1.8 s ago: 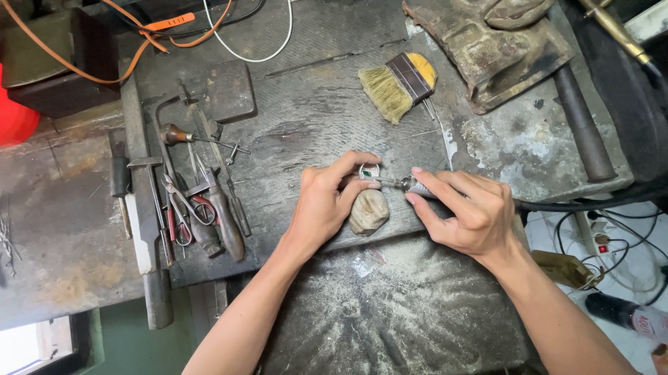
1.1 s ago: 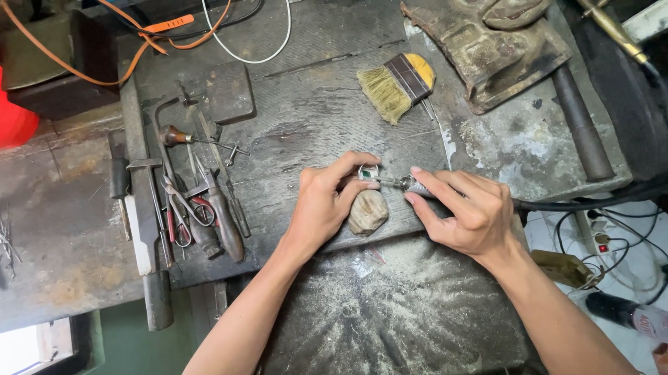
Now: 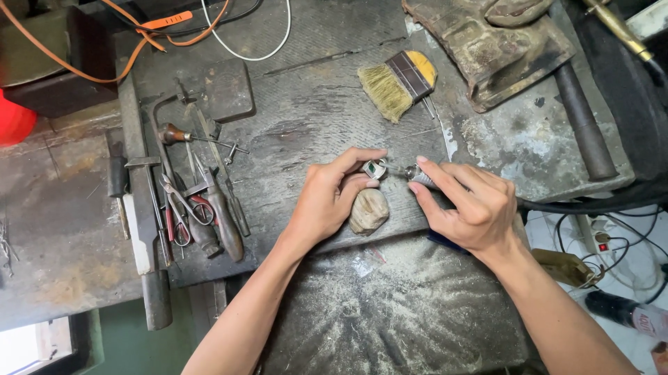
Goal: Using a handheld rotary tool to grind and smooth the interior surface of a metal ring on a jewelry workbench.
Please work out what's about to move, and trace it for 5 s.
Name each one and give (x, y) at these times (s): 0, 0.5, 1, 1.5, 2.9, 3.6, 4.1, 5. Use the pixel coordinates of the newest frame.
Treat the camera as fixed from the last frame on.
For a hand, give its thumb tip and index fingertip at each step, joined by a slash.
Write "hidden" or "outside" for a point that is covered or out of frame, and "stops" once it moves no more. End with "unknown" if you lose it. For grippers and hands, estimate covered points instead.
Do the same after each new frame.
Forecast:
left hand: (377, 180)/(385, 154) (375, 180)/(384, 154) (377, 179)/(385, 154) (376, 180)/(384, 155) (375, 181)/(381, 157) (376, 179)/(383, 152) (374, 179)/(377, 143) (376, 178)/(388, 154)

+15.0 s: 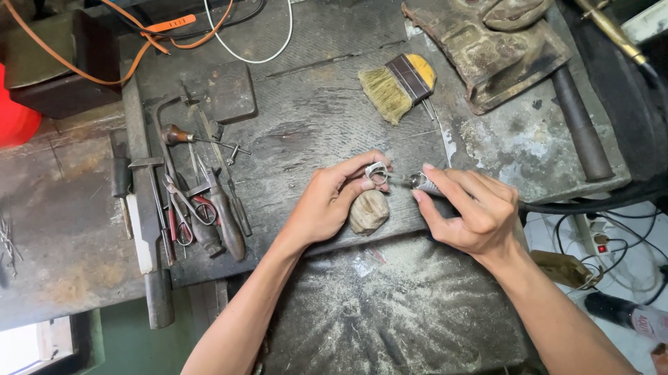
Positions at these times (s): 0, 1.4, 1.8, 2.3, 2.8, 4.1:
left hand: (374, 181)/(388, 155) (373, 179)/(383, 154) (373, 179)/(380, 155) (374, 178)/(377, 156) (371, 178)/(374, 159) (372, 177)/(382, 150)
right hand: (421, 185)/(427, 173) (415, 186)/(422, 173) (411, 191)/(419, 175) (411, 189)/(419, 175) (407, 193)/(415, 177) (424, 185)/(431, 169)

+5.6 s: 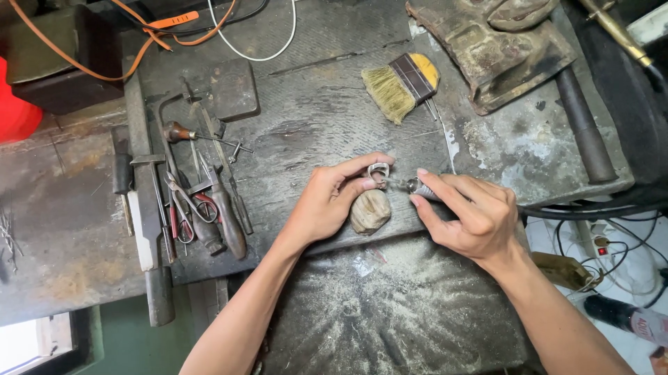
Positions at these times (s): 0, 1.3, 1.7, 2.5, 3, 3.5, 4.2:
left hand: (378, 179)/(391, 151) (377, 179)/(392, 151) (377, 179)/(392, 151) (376, 180)/(392, 152) (375, 179)/(389, 152) (375, 179)/(386, 151) (381, 183)/(381, 161)

